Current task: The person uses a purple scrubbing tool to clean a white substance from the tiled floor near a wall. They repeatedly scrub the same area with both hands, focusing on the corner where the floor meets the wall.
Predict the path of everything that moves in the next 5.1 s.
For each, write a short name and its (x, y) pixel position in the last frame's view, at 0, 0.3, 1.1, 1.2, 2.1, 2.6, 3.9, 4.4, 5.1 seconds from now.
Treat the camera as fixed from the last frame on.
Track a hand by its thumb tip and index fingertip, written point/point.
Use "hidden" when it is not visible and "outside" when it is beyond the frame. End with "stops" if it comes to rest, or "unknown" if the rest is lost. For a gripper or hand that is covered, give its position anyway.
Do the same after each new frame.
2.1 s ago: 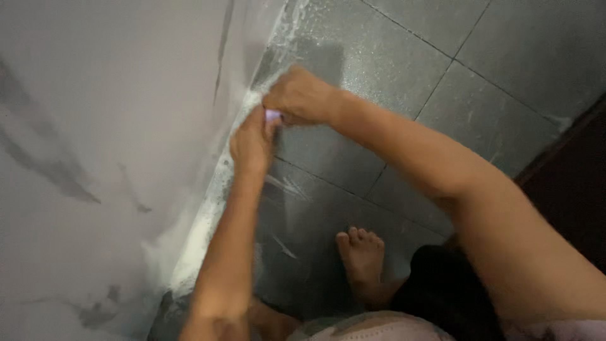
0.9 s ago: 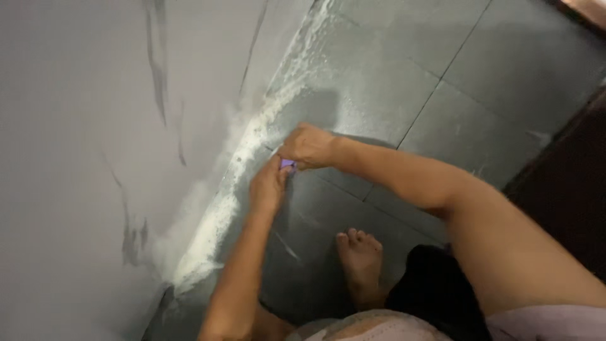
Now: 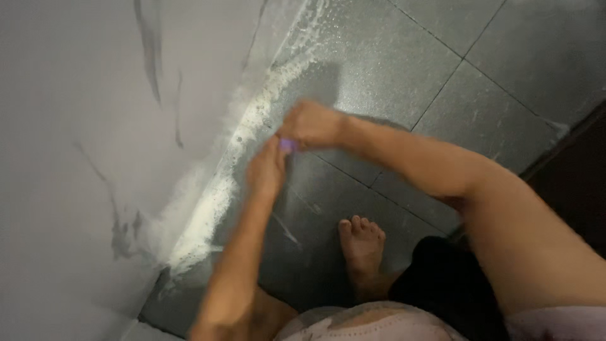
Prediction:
purple scrub brush: (289, 142) (285, 141) (267, 119) (266, 120) (280, 151) (312, 208) (288, 162) (296, 155) (294, 98)
left hand: (288, 147)/(280, 144) (286, 147)/(280, 144) (268, 124)/(260, 126) (271, 124)/(260, 126) (283, 158)/(274, 159) (319, 219)/(310, 218) (286, 166)/(281, 168) (301, 156)/(298, 152) (290, 106)/(287, 94)
right hand: (284, 146)/(290, 140) (282, 143)/(287, 136) (274, 125)/(267, 111) (267, 125)/(269, 113) (283, 157)/(283, 145) (307, 204)/(310, 204) (287, 160)/(287, 156) (293, 155)/(295, 152) (285, 104)/(294, 95)

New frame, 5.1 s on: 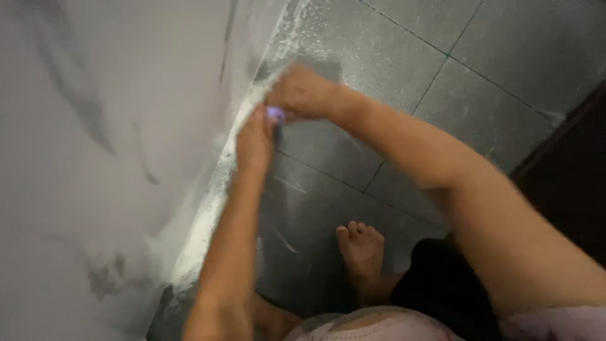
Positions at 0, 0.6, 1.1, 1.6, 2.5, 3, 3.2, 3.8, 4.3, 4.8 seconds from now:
purple scrub brush: (276, 111) (356, 190) (312, 137) (323, 208) (288, 180) (264, 174) (253, 158) (313, 212) (257, 160) (294, 195)
left hand: (273, 119)/(269, 107) (366, 209)/(357, 205) (315, 146)/(310, 145) (334, 222)/(327, 222) (292, 188)/(286, 186) (265, 183)/(259, 182) (256, 166)/(248, 162) (320, 225)/(311, 222) (265, 172)/(256, 161) (294, 202)/(289, 201)
right hand: (268, 117)/(277, 107) (357, 195)/(359, 191) (315, 143)/(315, 133) (323, 206)/(330, 206) (284, 176)/(291, 172) (268, 173)/(269, 167) (261, 167)/(256, 155) (315, 210)/(317, 210) (271, 164)/(260, 155) (290, 195)/(295, 193)

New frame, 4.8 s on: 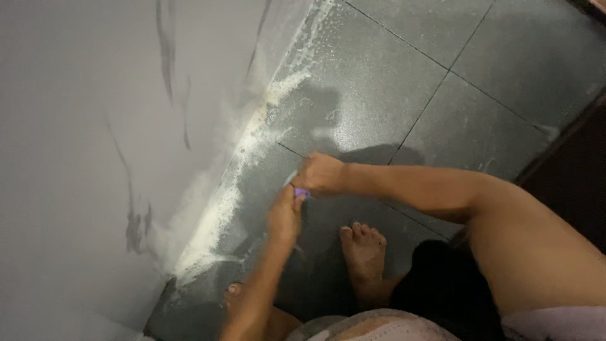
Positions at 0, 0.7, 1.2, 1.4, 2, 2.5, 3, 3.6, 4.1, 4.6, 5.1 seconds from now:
purple scrub brush: (301, 188) (293, 186) (267, 154) (270, 155) (307, 186) (303, 186) (300, 174) (298, 182) (272, 188) (316, 215) (290, 185)
left hand: (301, 194)/(296, 194) (285, 197)/(282, 191) (267, 161)/(258, 157) (272, 162)/(263, 158) (308, 193)/(302, 190) (303, 195)/(296, 190) (302, 178)/(292, 179) (300, 189)/(295, 190) (277, 195)/(267, 198) (316, 228)/(311, 227) (290, 193)/(282, 189)
right hand: (298, 187)/(303, 186) (294, 185)/(293, 181) (276, 159)/(265, 146) (278, 163)/(272, 153) (305, 192)/(309, 186) (303, 188)/(307, 186) (294, 177)/(303, 170) (289, 178)/(299, 178) (267, 191)/(274, 186) (316, 216)/(320, 214) (289, 185)/(291, 181)

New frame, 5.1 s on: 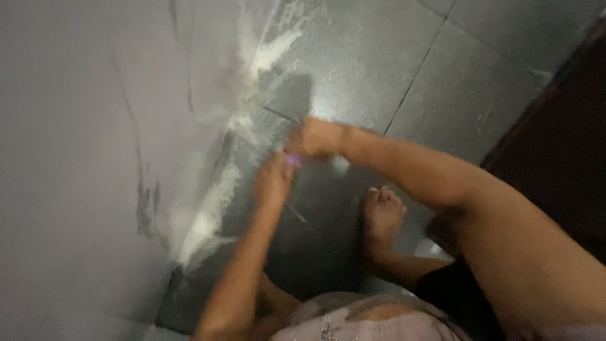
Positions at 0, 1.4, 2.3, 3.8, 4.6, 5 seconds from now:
purple scrub brush: (294, 156) (277, 151) (259, 134) (314, 192) (321, 192) (273, 123)
left hand: (294, 165)/(284, 162) (278, 156)/(273, 161) (264, 139)/(251, 141) (322, 204)/(310, 204) (324, 201)/(316, 200) (271, 129)/(264, 129)
right hand: (293, 156)/(294, 151) (281, 154)/(280, 147) (259, 134)/(258, 125) (311, 191)/(316, 190) (317, 186)/(325, 186) (272, 118)/(273, 115)

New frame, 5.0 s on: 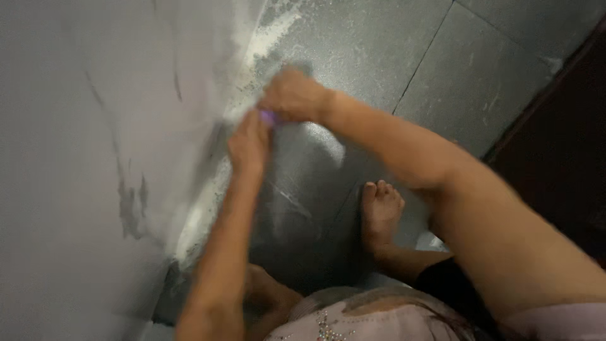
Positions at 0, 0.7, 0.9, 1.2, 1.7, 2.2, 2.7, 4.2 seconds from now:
purple scrub brush: (270, 115) (270, 140) (251, 116) (268, 148) (296, 204) (269, 179) (296, 189) (267, 161)
left hand: (268, 121)/(260, 121) (273, 148)/(262, 150) (256, 122)/(244, 125) (270, 154)/(264, 156) (301, 217)/(292, 215) (269, 184)/(264, 191) (302, 204)/(294, 201) (270, 164)/(262, 162)
right hand: (269, 110)/(270, 106) (264, 148)/(267, 139) (262, 126)/(251, 109) (270, 150)/(270, 141) (297, 199)/(301, 199) (259, 181)/(269, 177) (293, 183)/(300, 184) (263, 172)/(265, 156)

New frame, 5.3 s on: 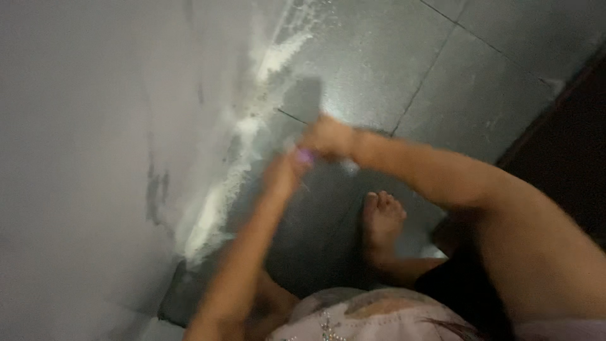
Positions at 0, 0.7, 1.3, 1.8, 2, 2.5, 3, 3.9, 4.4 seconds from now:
purple scrub brush: (304, 152) (270, 125) (294, 175) (266, 142) (305, 190) (285, 173) (280, 169) (296, 64) (375, 160)
left hand: (310, 167)/(304, 165) (271, 128)/(263, 132) (299, 181)/(293, 183) (270, 147)/(262, 147) (313, 197)/(304, 197) (290, 180)/(282, 175) (285, 173)/(280, 171) (291, 71)/(288, 63) (379, 177)/(371, 173)
right hand: (304, 152)/(303, 147) (278, 127)/(270, 116) (288, 177)/(296, 170) (268, 139)/(269, 138) (305, 183)/(309, 184) (281, 168)/(286, 169) (278, 165)/(282, 165) (296, 71)/(304, 63) (378, 158)/(375, 158)

